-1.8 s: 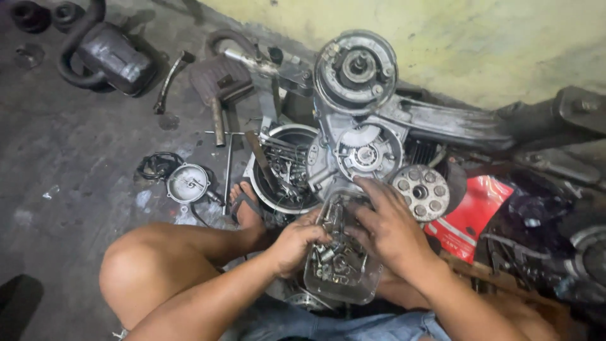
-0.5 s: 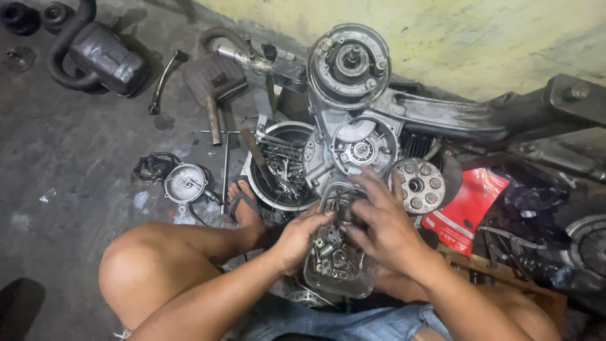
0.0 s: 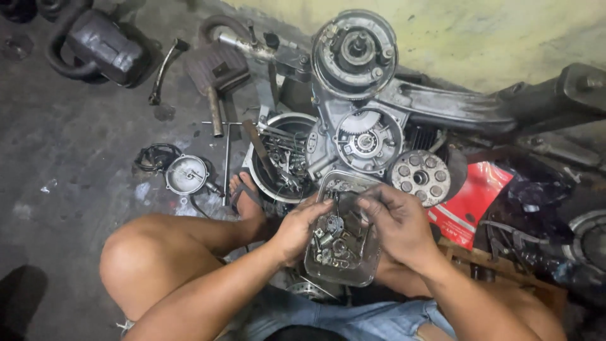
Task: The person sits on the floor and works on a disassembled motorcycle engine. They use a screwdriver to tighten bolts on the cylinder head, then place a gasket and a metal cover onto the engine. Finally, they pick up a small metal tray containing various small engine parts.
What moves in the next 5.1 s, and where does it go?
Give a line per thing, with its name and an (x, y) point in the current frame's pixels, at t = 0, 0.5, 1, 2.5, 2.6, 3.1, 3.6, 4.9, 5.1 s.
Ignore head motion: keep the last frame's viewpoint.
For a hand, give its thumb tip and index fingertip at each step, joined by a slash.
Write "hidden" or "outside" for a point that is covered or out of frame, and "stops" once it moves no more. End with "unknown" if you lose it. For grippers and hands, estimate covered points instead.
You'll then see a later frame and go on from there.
small dark metal spacer ring: (365, 201) (365, 211) (395, 189) (366, 143) (365, 142) (366, 143) (366, 144) stops
left hand: (329, 201)/(332, 197) (322, 203)/(327, 195) (316, 208)/(325, 201) (319, 209)/(329, 204) (318, 208)/(328, 203) (319, 209)/(328, 203) (321, 210)/(333, 200) stops
right hand: (364, 199)/(357, 205) (362, 216)/(355, 209) (363, 209)/(373, 198) (374, 152)/(366, 141) (372, 152)/(367, 137) (374, 151)/(364, 137) (382, 154)/(376, 145) (374, 153)/(373, 141) (381, 153)/(375, 137)

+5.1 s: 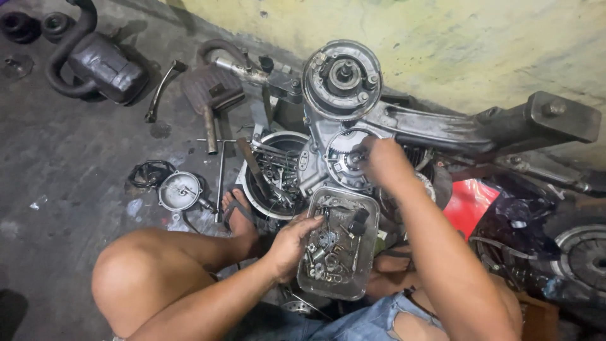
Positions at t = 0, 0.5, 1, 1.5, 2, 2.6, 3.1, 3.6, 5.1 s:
clear plastic tray of small parts: (338, 242) (340, 236) (344, 238) (348, 255) (345, 247) (347, 237) (345, 238) (345, 234) (341, 238)
tiny metal shaft key: hidden hidden hidden hidden hidden (361, 235) (347, 238) (378, 157) (365, 153)
left hand: (314, 221)/(324, 217) (318, 210)/(323, 205) (322, 207)/(328, 202) (324, 217)/(336, 219) (314, 215)/(323, 214) (323, 205)/(335, 205) (316, 208)/(326, 204) (320, 207)/(326, 202) (318, 211)/(325, 207)
right hand: (367, 167)/(361, 152) (364, 207)/(367, 211) (344, 234)/(350, 234) (328, 244)/(335, 243) (335, 244)/(336, 241) (362, 244)/(366, 233) (353, 240)/(346, 240) (388, 168)/(388, 161) (369, 161)/(367, 155)

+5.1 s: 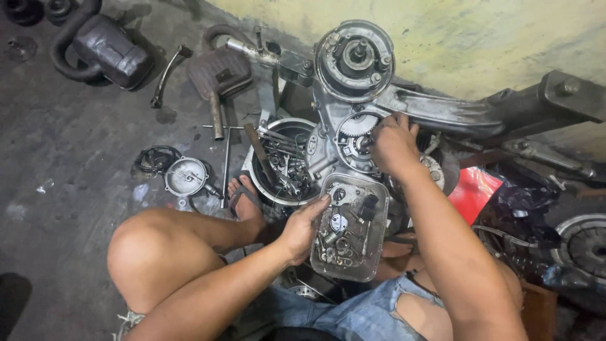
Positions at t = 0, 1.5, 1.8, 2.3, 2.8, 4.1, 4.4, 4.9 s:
clear plastic tray of small parts: (349, 227) (349, 227) (347, 225) (352, 227) (360, 239) (364, 233) (364, 236) (364, 230)
left hand: (327, 200)/(333, 197) (324, 199)/(330, 194) (322, 197)/(328, 191) (326, 195)/(332, 191) (339, 205)/(346, 201) (343, 201)/(347, 195) (340, 203)/(351, 204) (348, 197)/(355, 194)
right hand: (377, 151)/(375, 145) (376, 150)/(372, 144) (382, 152)/(386, 149) (368, 227)/(377, 228) (370, 232)/(370, 226) (379, 235)/(389, 237) (378, 251)/(369, 238) (383, 225)/(381, 223)

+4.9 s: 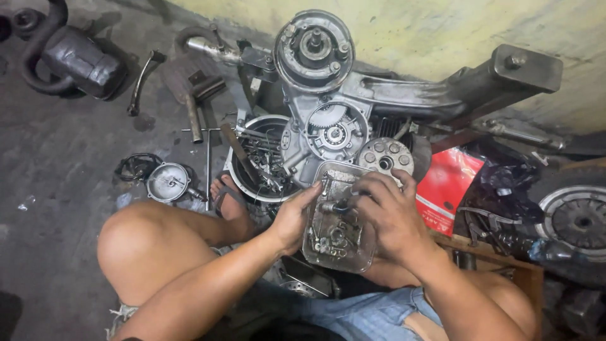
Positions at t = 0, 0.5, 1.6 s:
left hand: (322, 186)/(330, 182) (309, 183)/(317, 181) (311, 182)/(329, 180)
right hand: (356, 210)/(355, 208) (348, 213)/(348, 213) (353, 240)/(351, 224)

